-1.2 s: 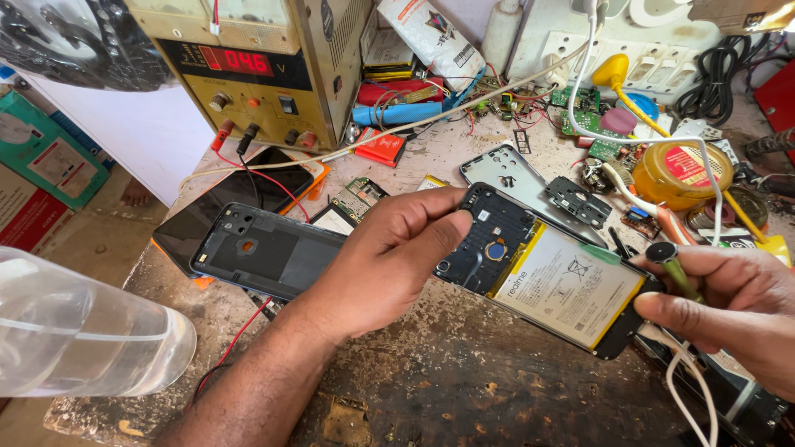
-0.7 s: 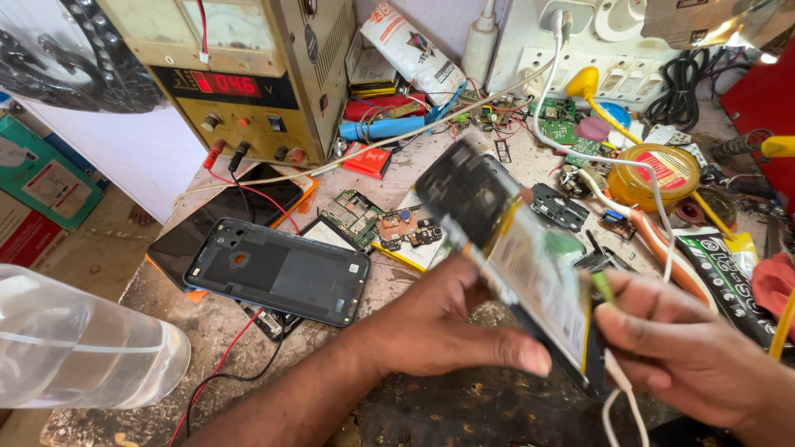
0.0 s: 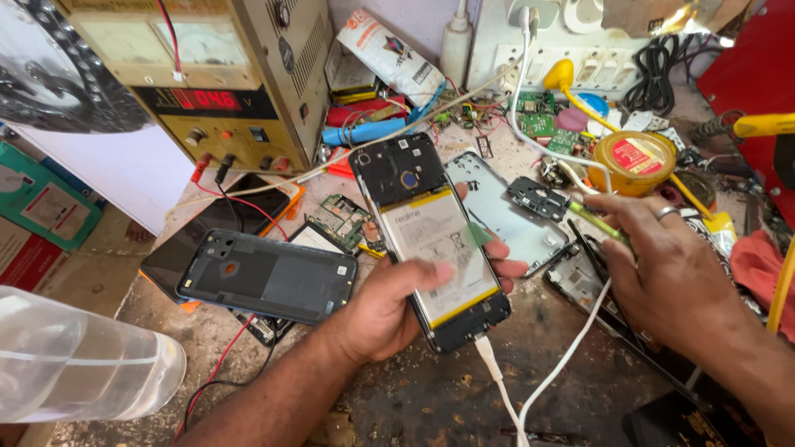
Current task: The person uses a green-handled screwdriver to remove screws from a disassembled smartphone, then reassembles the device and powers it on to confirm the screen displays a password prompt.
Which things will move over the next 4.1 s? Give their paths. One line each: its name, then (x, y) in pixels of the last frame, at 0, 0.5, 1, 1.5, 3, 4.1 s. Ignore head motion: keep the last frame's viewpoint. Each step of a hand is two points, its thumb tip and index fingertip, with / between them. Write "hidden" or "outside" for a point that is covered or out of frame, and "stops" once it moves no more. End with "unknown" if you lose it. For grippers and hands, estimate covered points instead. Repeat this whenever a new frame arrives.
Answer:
black smartphone without back cover: (429, 242) (438, 238) (460, 237) (488, 240) (509, 270) (509, 268)
green-handled screwdriver: (598, 222) (600, 250) stops
left hand: (444, 271)/(464, 190) (463, 237)/(492, 245) (522, 296)/(501, 269) (482, 265)/(487, 231) (515, 328)/(494, 249) (522, 326)/(498, 249)
right hand: (614, 247)/(595, 202) (548, 293)/(558, 241) (510, 329)/(520, 299) (501, 356)/(517, 285) (568, 264)/(548, 265) (571, 261)/(551, 265)

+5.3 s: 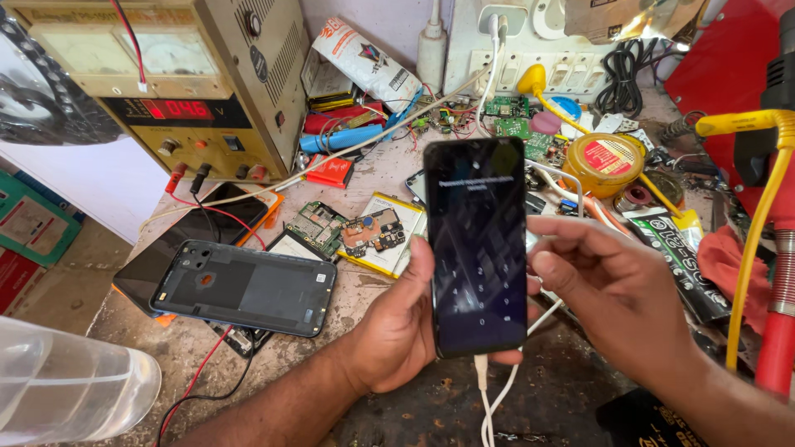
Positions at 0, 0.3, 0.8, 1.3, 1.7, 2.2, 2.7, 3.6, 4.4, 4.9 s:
black smartphone without back cover: (477, 246) (450, 222) (484, 253) (473, 247) (459, 232) (463, 236) (461, 226) (471, 235) (495, 265) (497, 273)
left hand: (410, 238)/(511, 250) (384, 226)/(489, 228) (405, 257)/(507, 262) (400, 244)/(507, 259) (386, 234)/(502, 249) (391, 236)/(507, 249) (387, 233)/(499, 236) (394, 238)/(505, 239) (417, 264)/(520, 282) (428, 270)/(519, 296)
right hand: (544, 268)/(532, 237) (503, 349)/(489, 311) (536, 326)/(597, 211) (510, 364)/(507, 307) (510, 347)/(506, 307) (506, 351)/(506, 310) (496, 397)/(485, 336) (499, 393)/(491, 344) (541, 339)/(603, 221) (494, 391)/(495, 299)

